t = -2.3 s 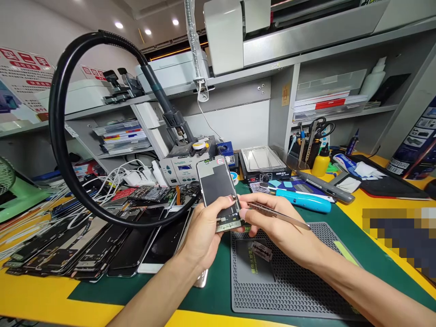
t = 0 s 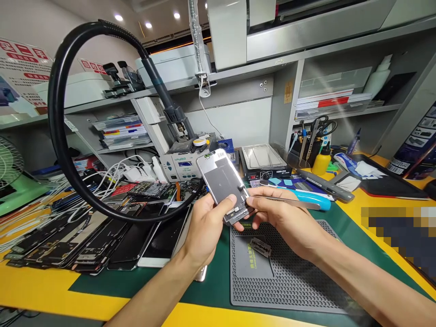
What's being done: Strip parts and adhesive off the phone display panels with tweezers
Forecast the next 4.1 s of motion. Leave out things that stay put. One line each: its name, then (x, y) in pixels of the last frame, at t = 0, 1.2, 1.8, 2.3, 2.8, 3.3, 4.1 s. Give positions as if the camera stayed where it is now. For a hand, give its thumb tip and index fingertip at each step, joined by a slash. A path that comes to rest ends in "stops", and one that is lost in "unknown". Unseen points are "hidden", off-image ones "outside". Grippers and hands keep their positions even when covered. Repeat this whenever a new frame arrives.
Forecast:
long metal tweezers: (281, 201) (282, 204) (284, 203) (279, 210) (279, 208) (283, 206) (287, 200)

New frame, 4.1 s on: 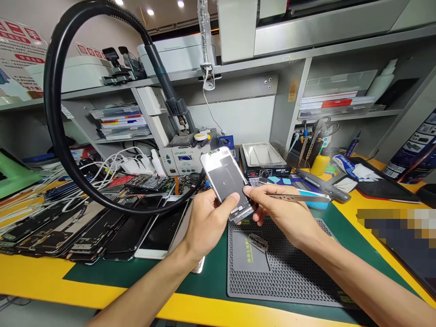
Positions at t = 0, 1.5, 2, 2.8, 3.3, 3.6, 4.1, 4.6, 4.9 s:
phone display panel with red QR sticker: (228, 183) (220, 185) (218, 186) (216, 186) (216, 186) (219, 182) (237, 165) stops
long metal tweezers: (287, 197) (278, 209) (277, 208) (278, 208) (279, 207) (282, 203) (299, 195) stops
left hand: (239, 193)/(241, 199) (238, 189)/(235, 192) (236, 189)/(233, 194) (236, 189)/(233, 193) (236, 188)/(233, 192) (237, 188)/(239, 193) (243, 201)/(245, 198) (242, 199)/(245, 200) (236, 201)/(243, 203)
right hand: (244, 187)/(246, 202) (241, 204)/(237, 206) (239, 208)/(233, 203) (238, 201)/(237, 206) (238, 199)/(237, 205) (240, 193)/(240, 200) (252, 183)/(250, 186) stops

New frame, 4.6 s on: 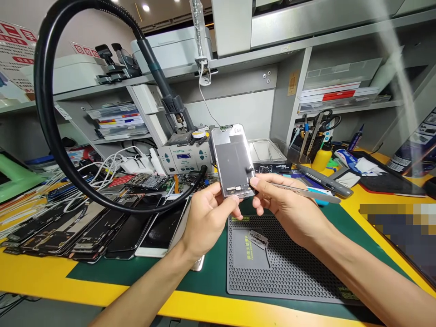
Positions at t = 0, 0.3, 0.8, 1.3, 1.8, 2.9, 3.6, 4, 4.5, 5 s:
phone display panel with red QR sticker: (233, 163) (233, 163) (232, 161) (231, 164) (231, 165) (229, 164) (223, 162) (199, 174) (198, 176) (210, 180)
long metal tweezers: (296, 190) (296, 190) (295, 190) (294, 190) (294, 190) (291, 190) (296, 196) (294, 197) (275, 200) (274, 201)
left hand: (240, 196)/(243, 197) (234, 199)/(242, 200) (238, 198)/(242, 200) (238, 197)/(241, 200) (240, 197)/(242, 200) (231, 204)/(238, 208) (225, 179)/(235, 175) (203, 167)/(224, 167) (171, 163)/(222, 169) (184, 169)/(231, 174)
right hand: (250, 180)/(248, 184) (249, 180)/(248, 185) (249, 181)/(248, 185) (247, 181)/(247, 186) (250, 180)/(248, 188) (247, 194)/(245, 186) (247, 192)/(243, 185) (253, 183)/(247, 182) (244, 200)/(246, 207) (240, 204)/(245, 213)

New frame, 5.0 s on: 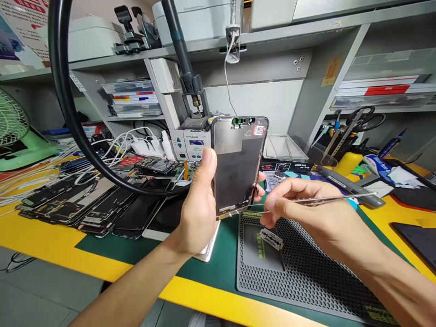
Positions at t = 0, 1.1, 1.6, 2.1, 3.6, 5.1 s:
phone display panel with red QR sticker: (237, 167) (239, 169) (244, 171) (247, 173) (257, 175) (219, 182)
long metal tweezers: (311, 202) (309, 205) (306, 210) (306, 211) (302, 230) (309, 197)
left hand: (208, 151)/(262, 164) (213, 148)/(257, 162) (216, 153)/(251, 162) (217, 156)/(262, 167) (224, 174)/(266, 180) (251, 200)/(210, 132)
right hand: (266, 199)/(271, 210) (264, 203)/(269, 214) (258, 205)/(268, 218) (260, 211)/(269, 223) (250, 223)/(258, 239) (269, 180)/(260, 205)

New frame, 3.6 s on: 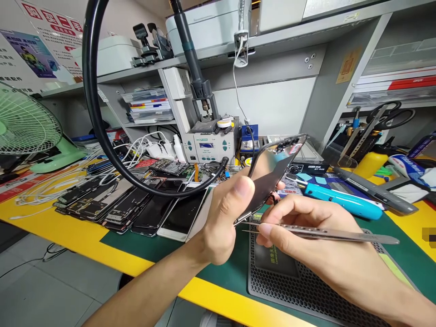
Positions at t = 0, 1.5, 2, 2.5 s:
phone display panel with red QR sticker: (268, 178) (231, 185) (238, 206) (249, 224)
long metal tweezers: (317, 234) (324, 200) (342, 199) (346, 201)
left hand: (236, 176)/(278, 182) (263, 202)/(222, 137) (287, 212)/(272, 155) (300, 224)/(303, 155)
right hand: (262, 225)/(271, 242) (281, 182)/(272, 208) (286, 184)/(288, 210) (291, 189)/(303, 212)

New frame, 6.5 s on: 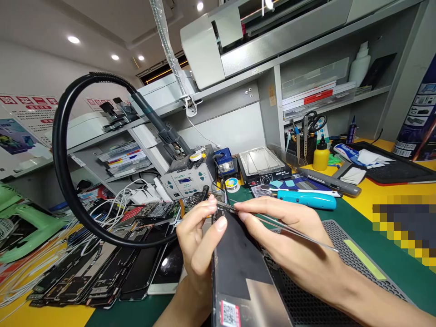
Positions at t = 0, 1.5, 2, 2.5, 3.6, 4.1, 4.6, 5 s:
phone display panel with red QR sticker: (244, 272) (231, 270) (234, 270) (237, 271) (240, 270) (245, 269) (208, 227) (186, 203)
long metal tweezers: (279, 224) (284, 224) (285, 225) (281, 226) (279, 225) (279, 228) (294, 217) (297, 210)
right hand: (245, 216)/(231, 215) (245, 213)/(236, 216) (246, 213)/(236, 214) (245, 213)/(235, 214) (245, 215)/(232, 214) (246, 218)/(231, 217) (249, 204)/(240, 202) (250, 206)/(250, 205)

